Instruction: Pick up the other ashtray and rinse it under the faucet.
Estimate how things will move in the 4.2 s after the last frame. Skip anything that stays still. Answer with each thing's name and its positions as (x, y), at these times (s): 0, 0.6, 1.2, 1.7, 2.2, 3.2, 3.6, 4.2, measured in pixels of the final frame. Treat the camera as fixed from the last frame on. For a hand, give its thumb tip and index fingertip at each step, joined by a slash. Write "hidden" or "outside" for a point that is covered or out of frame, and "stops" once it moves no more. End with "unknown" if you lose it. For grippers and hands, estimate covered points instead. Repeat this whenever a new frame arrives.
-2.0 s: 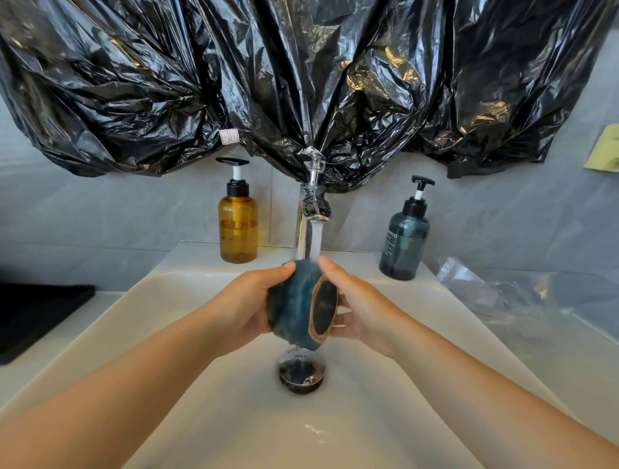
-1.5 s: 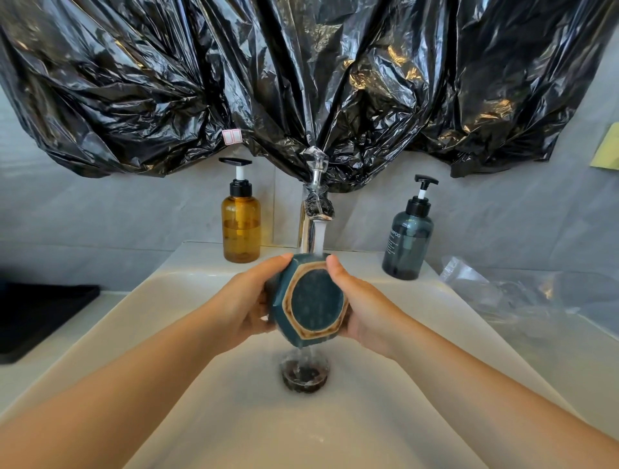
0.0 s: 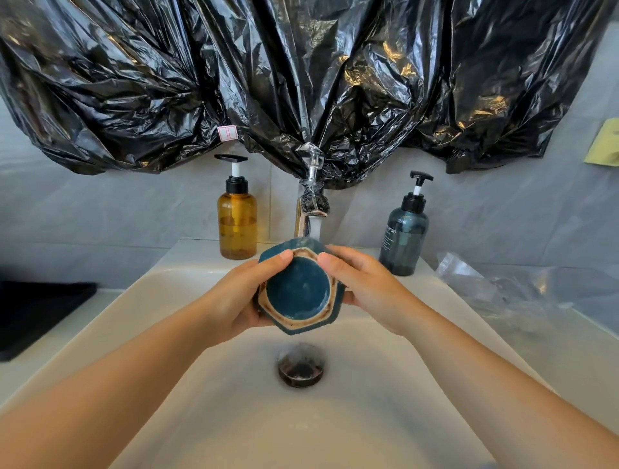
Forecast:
teal hexagonal ceramic ashtray: (300, 286) (309, 276) (290, 293) (289, 280) (289, 292) (304, 294) (302, 310) (309, 302)
left hand: (295, 257)/(301, 259) (280, 248)/(300, 286) (268, 258)/(283, 281) (263, 251)/(283, 264) (277, 271)/(274, 279) (265, 253)/(276, 274) (258, 251)/(267, 276) (288, 273)/(290, 301)
right hand: (320, 254)/(307, 253) (335, 255)/(317, 272) (317, 281)/(297, 290) (313, 264)/(305, 277) (302, 322)/(292, 285) (326, 263)/(315, 279) (322, 273)/(309, 291) (332, 270)/(313, 291)

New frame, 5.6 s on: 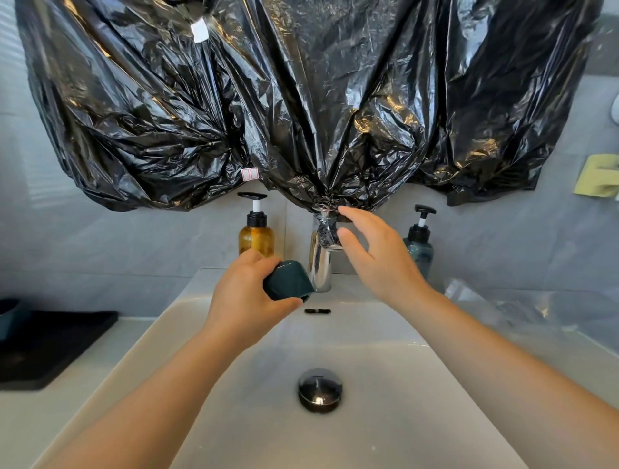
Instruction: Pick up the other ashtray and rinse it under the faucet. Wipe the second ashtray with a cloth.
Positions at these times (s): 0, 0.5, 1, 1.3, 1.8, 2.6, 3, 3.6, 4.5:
teal hexagonal ceramic ashtray: (288, 282) (307, 323) (414, 466) outside outside (341, 340) (331, 335) (330, 349) (326, 355)
gray fluffy cloth: hidden hidden outside outside outside (461, 409) (432, 379) (414, 421) (407, 418)
left hand: (305, 292)/(291, 260) (304, 278)/(293, 290) (383, 377)/(373, 397) outside outside (336, 285)/(320, 305) (324, 288)/(316, 313) (332, 301)/(321, 323) (334, 308)/(321, 328)
right hand: (340, 227)/(338, 202) (396, 286)/(397, 255) outside outside outside (467, 299)/(494, 329) (407, 273)/(402, 290) (361, 329)/(358, 309) (362, 366)/(341, 327)

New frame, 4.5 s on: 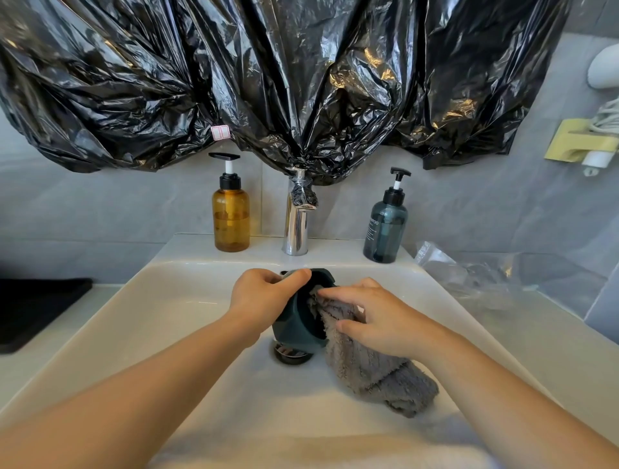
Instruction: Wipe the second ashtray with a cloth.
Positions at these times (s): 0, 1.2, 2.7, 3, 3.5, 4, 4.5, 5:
teal hexagonal ceramic ashtray: (300, 311) (311, 307) (327, 298) (325, 296) (331, 277) stops
left hand: (307, 266)/(295, 287) (316, 266)/(305, 279) (328, 264)/(319, 264) (327, 264)/(313, 266) (335, 279)/(320, 273) (342, 288)/(325, 270) (334, 284)/(320, 271) (332, 288)/(323, 286)
right hand: (333, 319)/(314, 285) (333, 301)/(347, 311) (333, 308)/(335, 310) (339, 306)/(341, 306) (334, 300)/(340, 294) (345, 290)/(349, 295) (348, 284)/(353, 284) (350, 279)/(357, 274)

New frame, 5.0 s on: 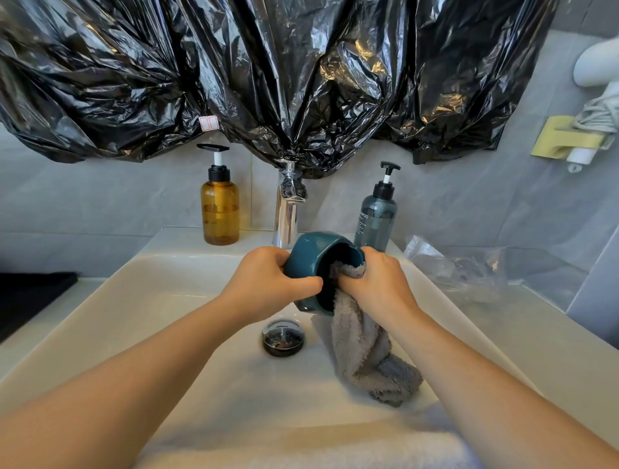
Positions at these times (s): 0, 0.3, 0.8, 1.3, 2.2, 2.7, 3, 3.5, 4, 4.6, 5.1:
gray fluffy cloth: (368, 348) (359, 346) (360, 346) (357, 343) (353, 346) stops
left hand: (319, 280)/(310, 278) (328, 280)/(305, 257) (324, 269)/(301, 255) (317, 272)/(307, 265) (315, 277)/(304, 267) (322, 278)/(312, 262) (318, 271)/(304, 266) (316, 283)/(308, 278) (320, 273)/(308, 260) (326, 291)/(305, 254) (326, 295)/(310, 275)
right hand: (339, 271)/(345, 267) (336, 277)/(339, 279) (335, 274)/(344, 278) (339, 267)/(345, 266) (334, 270)/(336, 255) (337, 271)/(339, 265) (332, 277)/(338, 256) (338, 274)/(341, 264) (337, 273)/(340, 266) (342, 268)/(342, 267) (345, 274)/(347, 260)

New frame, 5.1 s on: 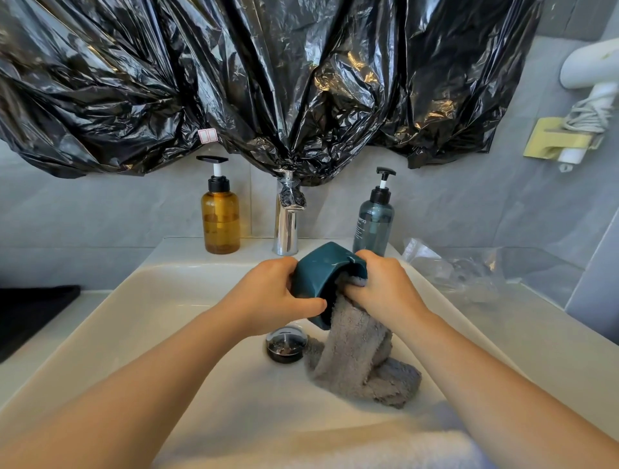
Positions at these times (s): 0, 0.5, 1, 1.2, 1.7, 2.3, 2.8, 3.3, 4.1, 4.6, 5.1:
teal hexagonal ceramic ashtray: (326, 280) (325, 267) (321, 282) (322, 275) (318, 288) (314, 279) (298, 297) (299, 297) (293, 295) (301, 307) (295, 296)
left hand: (328, 301)/(312, 281) (321, 277)/(310, 263) (322, 281)/(303, 259) (319, 270)/(309, 255) (318, 277)/(320, 266) (309, 257)/(300, 256) (302, 260)/(293, 275) (299, 259)/(291, 276) (288, 258)/(281, 275) (298, 267)/(292, 284) (288, 259)/(283, 276)
right hand: (346, 280)/(347, 266) (334, 280)/(339, 280) (339, 281)/(345, 271) (332, 286)/(338, 279) (338, 269)/(339, 248) (314, 290)/(325, 273) (335, 264)/(360, 246) (341, 273)/(352, 275) (340, 287)/(334, 271) (324, 293)/(321, 274) (303, 318)/(303, 266)

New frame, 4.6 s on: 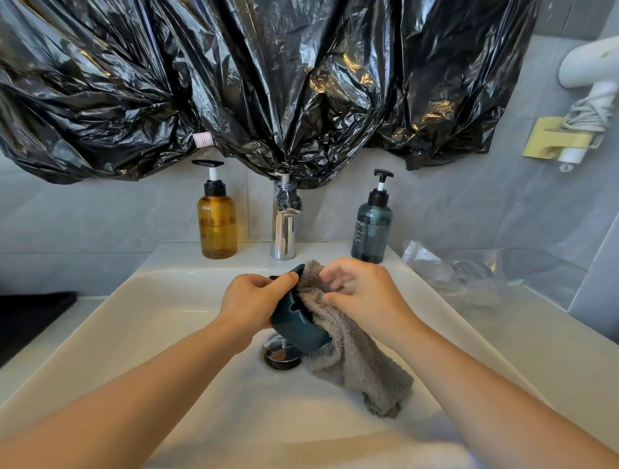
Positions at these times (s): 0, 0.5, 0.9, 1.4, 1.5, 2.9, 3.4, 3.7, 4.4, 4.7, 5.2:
teal hexagonal ceramic ashtray: (298, 311) (292, 300) (300, 302) (298, 301) (298, 299) (298, 295) (294, 290) (295, 289) (299, 282) stops
gray fluffy cloth: (353, 348) (355, 362) (363, 367) (363, 359) (362, 356) (356, 365) (353, 362) (354, 362) (356, 344) (378, 345) (372, 360)
left hand: (295, 271)/(289, 288) (285, 263)/(280, 280) (298, 270)/(294, 286) (292, 269)/(290, 283) (293, 269)/(290, 283) (290, 260)/(287, 273) (286, 258)/(284, 269) (285, 257)/(283, 271) (281, 251)/(278, 266) (269, 252)/(267, 263) (274, 253)/(274, 265)
right hand: (321, 297)/(318, 278) (300, 323)/(300, 270) (296, 333)/(292, 294) (297, 338)/(286, 326) (301, 336)/(287, 318) (293, 336)/(316, 317) (293, 330)/(277, 278) (295, 332)/(280, 309) (308, 309)/(303, 289) (359, 267)/(357, 264) (316, 298)/(317, 281)

